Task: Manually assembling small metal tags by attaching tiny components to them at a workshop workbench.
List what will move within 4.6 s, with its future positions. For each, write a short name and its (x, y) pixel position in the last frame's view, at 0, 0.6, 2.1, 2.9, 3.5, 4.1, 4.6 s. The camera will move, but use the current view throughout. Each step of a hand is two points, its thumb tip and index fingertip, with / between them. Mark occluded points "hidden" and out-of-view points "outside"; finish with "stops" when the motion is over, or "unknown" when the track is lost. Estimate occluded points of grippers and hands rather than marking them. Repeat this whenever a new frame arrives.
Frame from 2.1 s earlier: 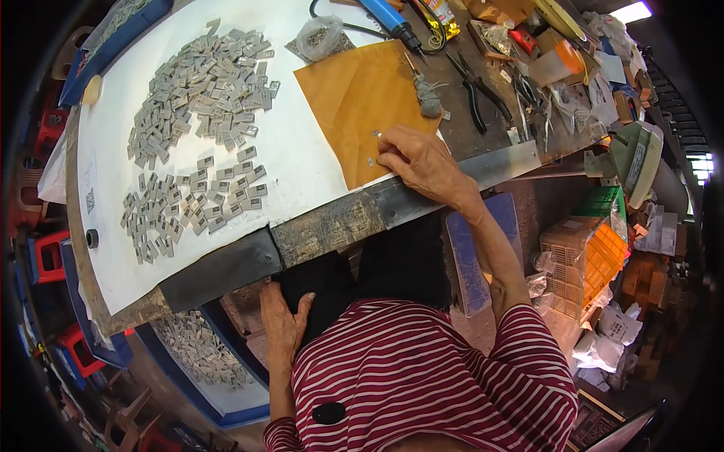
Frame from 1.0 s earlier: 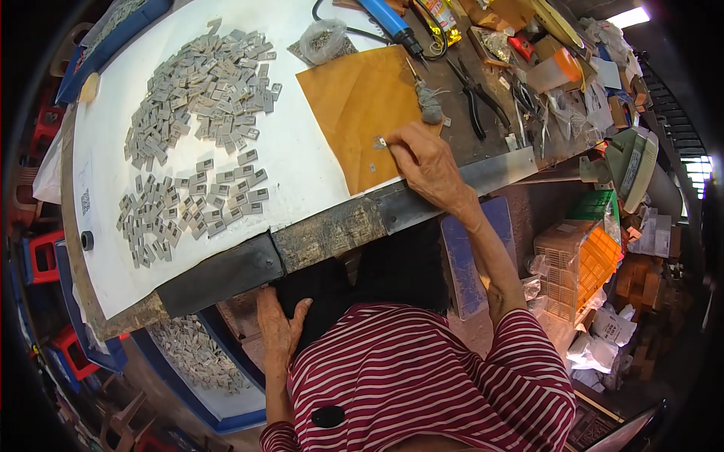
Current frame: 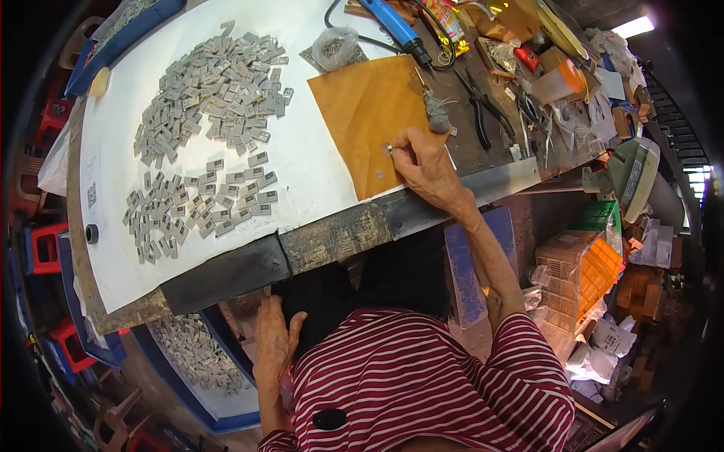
small shiny metal clip: (388, 148) (383, 153) (342, 199) (339, 191) (350, 197) (367, 185) (374, 181)
left hand: (302, 315)/(281, 299) (352, 249)/(356, 242) (326, 189)/(334, 199) (328, 191)/(336, 200) (342, 192)/(344, 201) (260, 139)/(249, 133) (264, 140)/(257, 129)
right hand: (400, 153)/(403, 147) (393, 159)/(391, 151) (352, 189)/(346, 185) (345, 196)/(343, 191) (354, 186)/(353, 190) (372, 180)/(376, 186) (379, 177)/(380, 183)

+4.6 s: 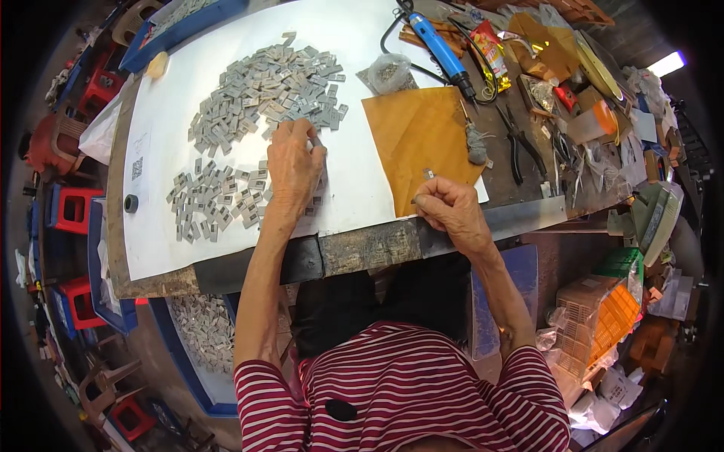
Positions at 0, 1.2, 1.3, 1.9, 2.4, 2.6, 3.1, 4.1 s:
small shiny metal clip: (413, 201) (404, 195) (404, 196) (401, 198) (385, 202) (375, 207) hidden hidden
grey rectangular metal tag: hidden (399, 197) (399, 197) (396, 199) (375, 205) (365, 211) (331, 221) hidden
left hand: (317, 149)/(311, 138) (393, 197)/(391, 189) (393, 197)/(392, 189) (392, 200)/(392, 190) (376, 213)/(374, 196) (364, 217)/(361, 200) (277, 226)/(276, 212) (305, 235)/(305, 225)
right hand: (418, 198)/(419, 203) (411, 191)/(411, 194) (411, 191)/(410, 194) (406, 191)/(404, 195) (391, 211)/(388, 198) (383, 215)/(380, 200) (350, 224)/(346, 214) (330, 226)/(326, 213)

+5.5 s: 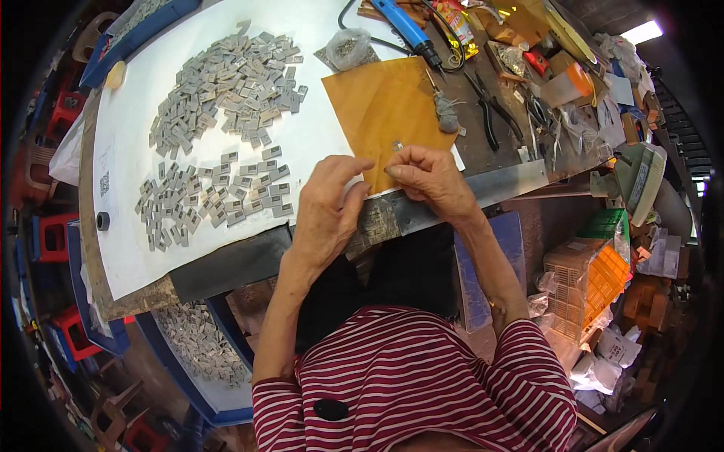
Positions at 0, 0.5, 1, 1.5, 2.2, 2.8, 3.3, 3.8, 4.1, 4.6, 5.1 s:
small shiny metal clip: (386, 169) (388, 170) (378, 173) (398, 161) (399, 169) (395, 172) (393, 172) (391, 161) (388, 155) (384, 180) (383, 186)
grey rectangular metal tag: hidden hidden hidden hidden hidden hidden hidden (342, 141) (365, 148) (379, 184) (379, 190)
grey rectangular metal tag: hidden hidden hidden hidden hidden (323, 124) (321, 132) (319, 141) stops
left hand: (360, 188)/(365, 167) (383, 179)/(382, 166) (375, 176)/(372, 174) (281, 149)/(287, 138) (269, 137)/(279, 120) (303, 132)/(314, 121) (328, 143)/(333, 130) (331, 142)/(335, 137) (355, 147)/(356, 143) (371, 179)/(376, 177) (375, 186)/(379, 184)
right hand: (394, 171)/(392, 171) (397, 164)/(392, 174) (385, 170)/(382, 174) (404, 155)/(400, 158) (406, 167)/(402, 171) (404, 170)/(401, 172) (401, 172)/(398, 171) (400, 165)/(395, 161) (399, 163)/(391, 156) (390, 183)/(387, 170) (387, 190)/(384, 181)

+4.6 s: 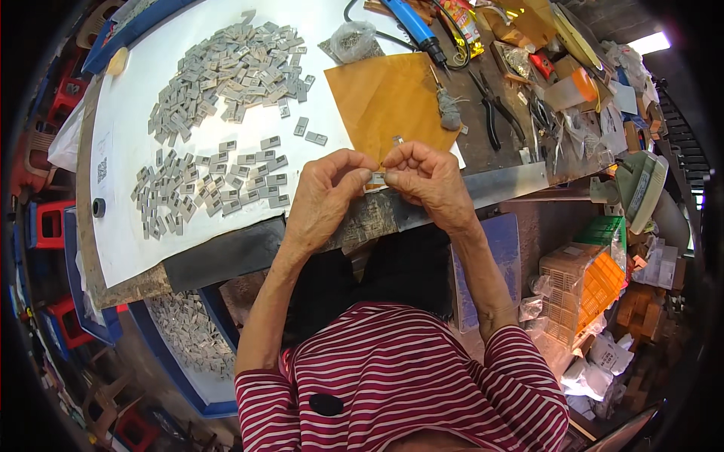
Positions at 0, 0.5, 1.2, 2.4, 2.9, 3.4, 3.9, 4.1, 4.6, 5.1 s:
small shiny metal clip: (382, 174) (381, 180) (369, 183) hidden hidden hidden hidden hidden hidden hidden
grey rectangular metal tag: (377, 179) (377, 185) (364, 185) (253, 213) (255, 211) stops
left hand: (369, 173)/(374, 171) (373, 180)/(378, 178) (357, 177)/(358, 170) (239, 222)/(241, 212) (242, 224)/(246, 211) (250, 224)/(253, 215) (245, 225)/(247, 214) (253, 220)/(255, 206) (278, 191)/(284, 177) (292, 182)/(300, 166)
right hand: (388, 177)/(386, 164) (385, 184)/(383, 175) (373, 195)/(371, 179) (272, 211)/(269, 200) (273, 211)/(270, 200) (329, 179)/(328, 170) (403, 131)/(402, 128) (401, 128)/(402, 123) (410, 138)/(410, 132) (402, 139)/(405, 136)

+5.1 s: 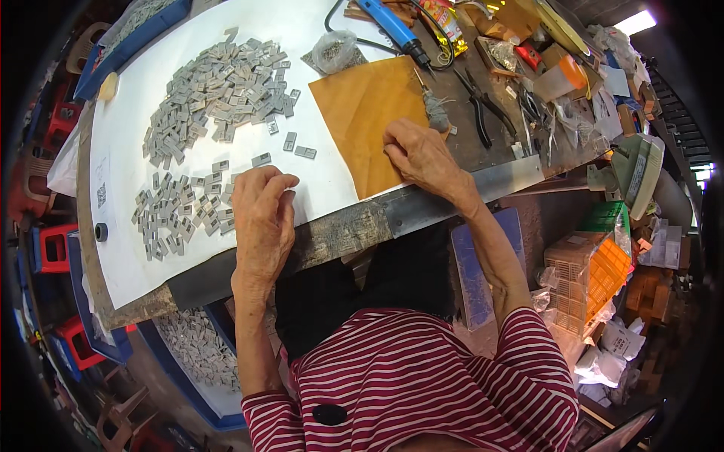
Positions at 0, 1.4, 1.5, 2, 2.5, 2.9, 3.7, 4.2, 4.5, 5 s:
small shiny metal clip: hidden (386, 147) (387, 150) (385, 161) (385, 175) (386, 180) (375, 178) (380, 176) (380, 177) (382, 168)
left hand: (286, 197)/(292, 181) (378, 154)/(379, 141) (381, 152)/(379, 144) (378, 158)/(379, 167) (379, 172)/(379, 184) (377, 175)/(380, 188) (366, 173)/(374, 185) (374, 175)/(377, 180) (375, 183)/(374, 185) (373, 183)/(371, 181)
right hand: (392, 146)/(395, 142) (394, 149)/(394, 153) (395, 149)/(394, 155) (400, 152)/(392, 162) (393, 174)/(392, 177) (394, 175)/(393, 180) (386, 181)/(385, 177) unknown

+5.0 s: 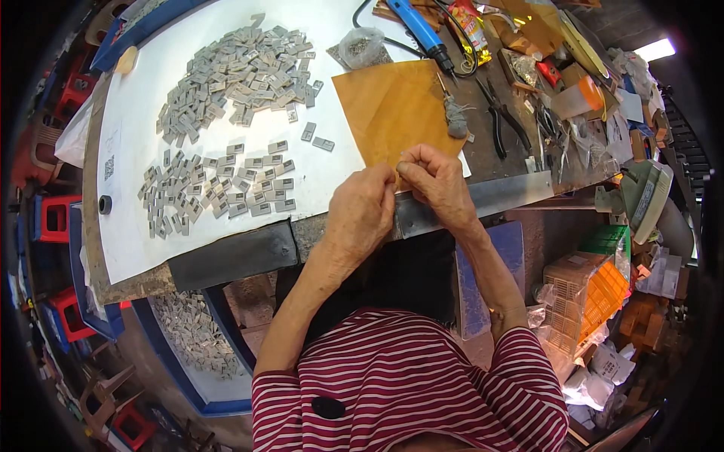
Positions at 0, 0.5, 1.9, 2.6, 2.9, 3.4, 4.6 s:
small shiny metal clip: (397, 167) (402, 155) (393, 169) (394, 183) (394, 186) (392, 187) (336, 200)
grey rectangular metal tag: (324, 144) hidden (363, 154) (388, 186) (390, 190) (389, 191) (328, 204)
left hand: (387, 182)/(385, 179) (318, 153)/(326, 140) (353, 163)/(354, 147) (378, 186)/(382, 180) (379, 189)/(384, 181) (379, 188)/(384, 182) (323, 203)/(325, 194)
right hand: (401, 167)/(403, 171) (405, 162)/(404, 165) (397, 174)/(394, 170) (399, 184)/(394, 177) (398, 187)/(396, 177) (397, 191)/(397, 179) (343, 207)/(341, 194)

